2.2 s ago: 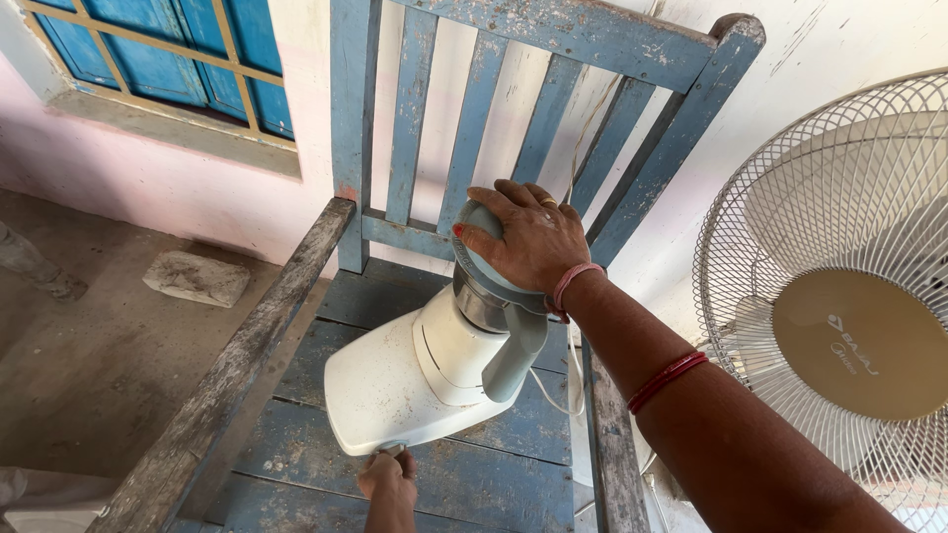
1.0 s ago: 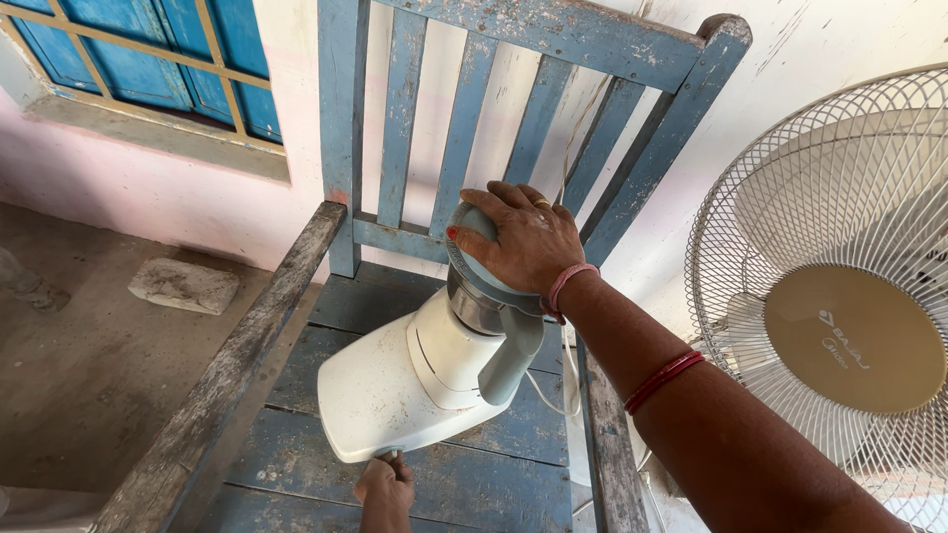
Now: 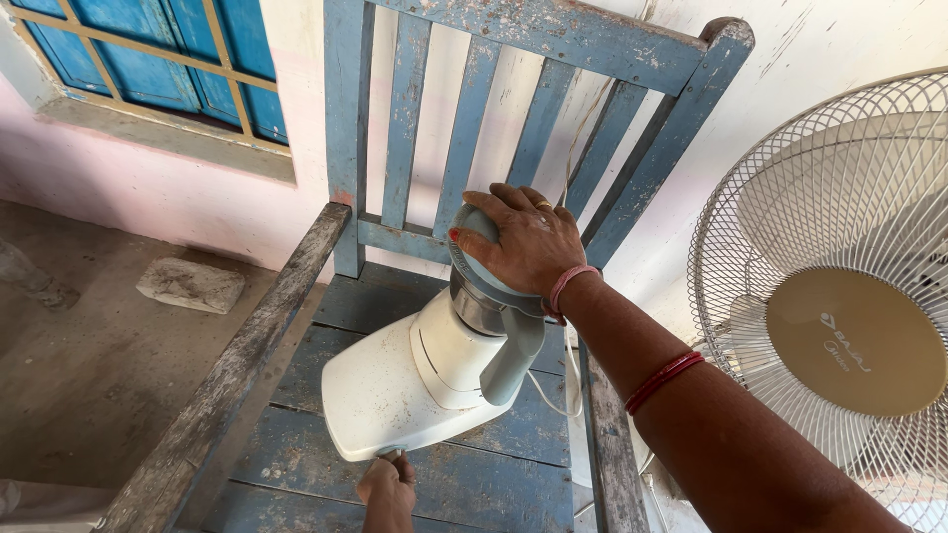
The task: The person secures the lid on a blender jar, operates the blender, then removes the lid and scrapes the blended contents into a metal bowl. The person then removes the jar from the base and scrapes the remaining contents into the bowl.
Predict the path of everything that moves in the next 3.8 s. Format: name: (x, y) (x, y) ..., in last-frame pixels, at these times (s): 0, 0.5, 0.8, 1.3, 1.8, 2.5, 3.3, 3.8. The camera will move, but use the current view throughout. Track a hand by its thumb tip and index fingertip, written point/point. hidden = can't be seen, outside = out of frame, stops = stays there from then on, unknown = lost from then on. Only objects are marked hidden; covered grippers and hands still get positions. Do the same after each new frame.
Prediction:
grey-blue blender lid: (489, 265) (488, 264) (486, 263) (486, 262) (484, 261) (489, 278) (487, 284) (503, 294)
steel blender jar with handle: (486, 314) (486, 314) (486, 314) (486, 314) (486, 314) (486, 314) (486, 314) (512, 356)
left hand: (385, 458)/(393, 456) (383, 457)/(392, 454) (383, 457)/(393, 456) (380, 456)/(393, 456) (380, 458)/(389, 453) (379, 425)/(367, 411) (458, 322)/(439, 277) (532, 377)/(448, 308)
right hand: (460, 238)/(469, 198) (459, 238)/(468, 196) (458, 238)/(467, 198) (458, 237)/(466, 196) (456, 236)/(464, 197) (461, 252)/(469, 213) (454, 260)/(467, 217) (459, 319)/(467, 241)

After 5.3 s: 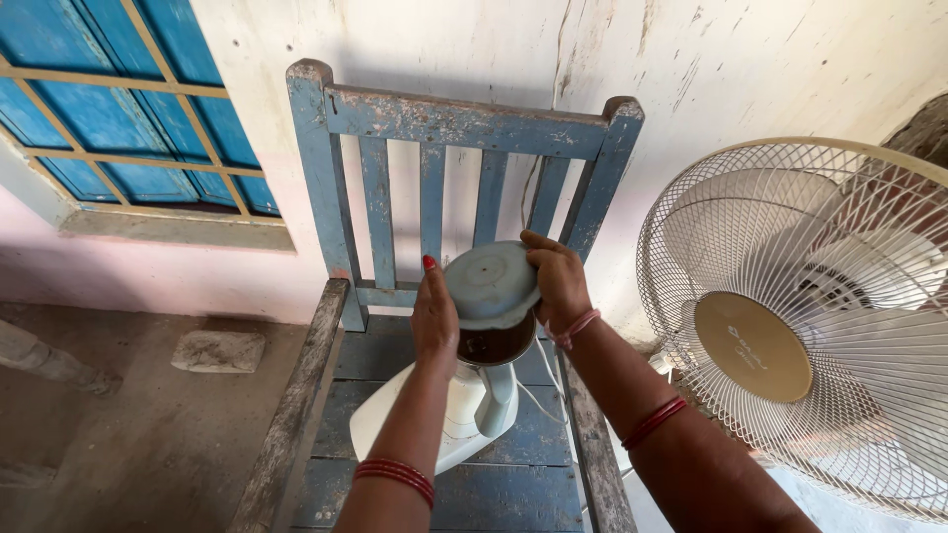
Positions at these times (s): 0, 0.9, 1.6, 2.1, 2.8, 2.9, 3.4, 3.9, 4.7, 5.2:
grey-blue blender lid: (490, 284) (482, 289) (267, 500) outside outside outside outside outside outside outside
left hand: (431, 265)/(431, 268) (479, 352)/(454, 286) outside/(248, 519) outside outside outside outside outside outside outside
right hand: (532, 253)/(522, 235) (511, 240)/(498, 229) (272, 380)/(270, 333) outside outside outside outside outside outside outside

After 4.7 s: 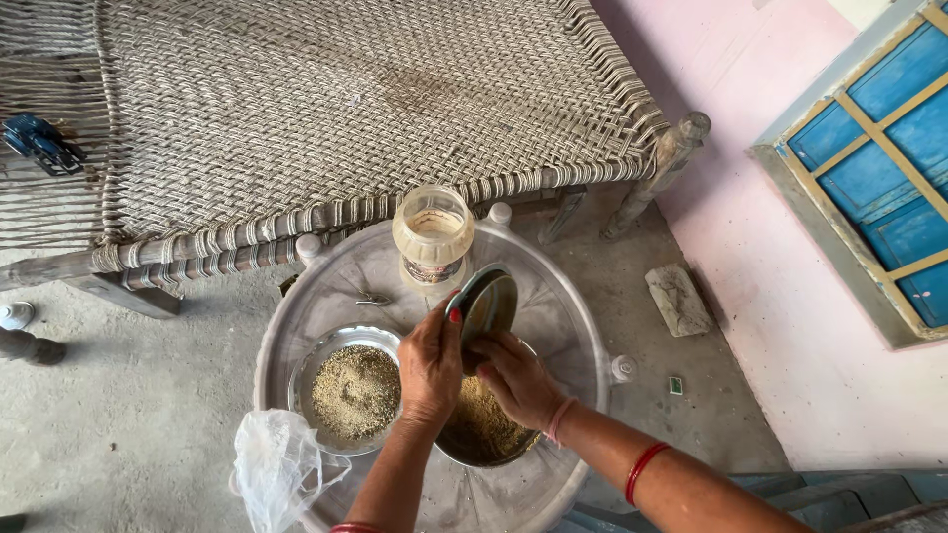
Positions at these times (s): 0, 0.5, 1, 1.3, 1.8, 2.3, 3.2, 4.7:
grey-blue blender lid: (483, 315) (477, 322) (468, 339) (482, 340) (471, 335) (470, 332) (489, 321) (476, 338)
left hand: (455, 314)/(456, 290) (447, 321)/(448, 302) (430, 331)/(438, 324) (435, 333)/(447, 338) (426, 320)/(440, 318) (427, 317)/(439, 314) (461, 316)/(461, 298) (444, 319)/(444, 325)
right hand: (481, 368)/(472, 344) (483, 387)/(473, 378) (503, 348)/(490, 332) (454, 406)/(444, 370) (480, 377)/(466, 343) (480, 382)/(470, 354) (490, 365)/(482, 333) (486, 401)/(476, 387)

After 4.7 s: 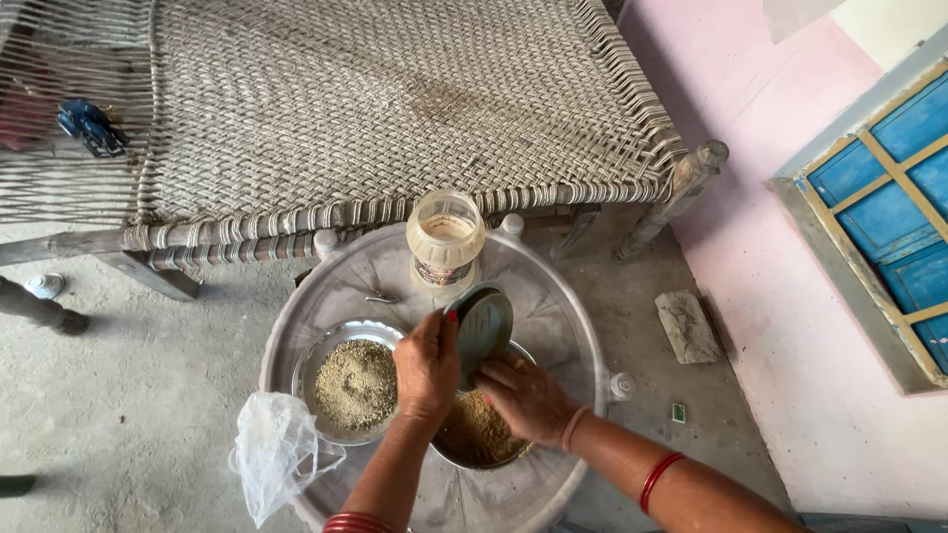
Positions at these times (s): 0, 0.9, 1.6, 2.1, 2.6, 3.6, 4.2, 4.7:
grey-blue blender lid: (480, 333) (494, 381) (494, 312) (483, 326) (495, 319) (493, 318) (507, 316) (513, 338)
left hand: (450, 313)/(449, 320) (486, 334)/(467, 322) (463, 305)/(442, 278) (450, 308)/(431, 299) (456, 289)/(440, 277) (464, 289)/(442, 272) (468, 289)/(447, 276) (493, 315)/(470, 291)
right hand: (487, 397)/(477, 383) (494, 332)/(509, 320) (485, 354)/(508, 357) (511, 332)/(493, 312) (503, 382)/(467, 365) (496, 351)/(492, 320) (479, 415)/(466, 359) (527, 308)/(535, 295)

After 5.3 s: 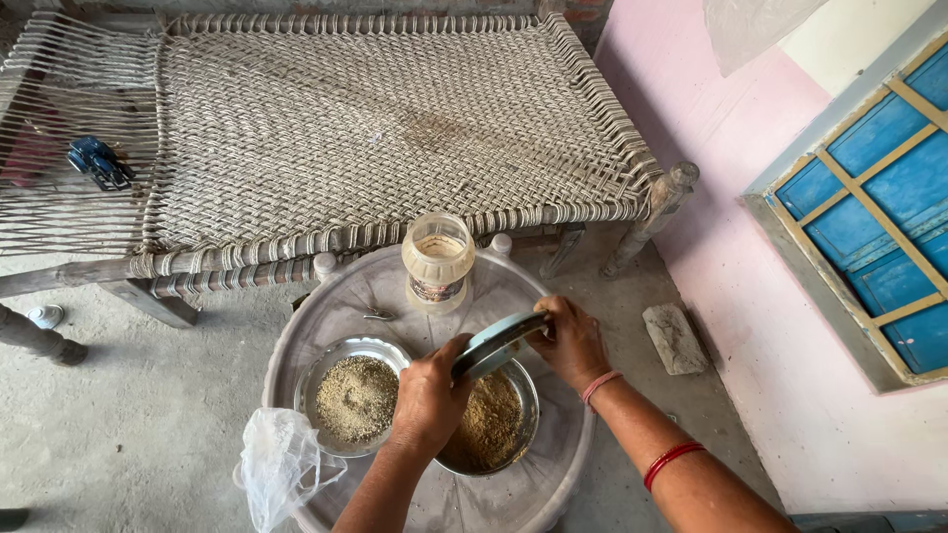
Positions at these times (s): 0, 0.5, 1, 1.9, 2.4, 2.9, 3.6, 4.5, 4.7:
grey-blue blender lid: (499, 343) (496, 342) (476, 337) (401, 495) (426, 479) hidden hidden hidden hidden
left hand: (469, 375)/(466, 335) (467, 368)/(468, 329) (451, 366)/(441, 335) (385, 505)/(353, 498) (533, 407)/(524, 377) outside outside outside outside
right hand: (522, 322)/(541, 311) (507, 341)/(529, 319) (467, 400)/(477, 385) (494, 383)/(485, 397) (549, 425)/(553, 389) outside outside outside outside

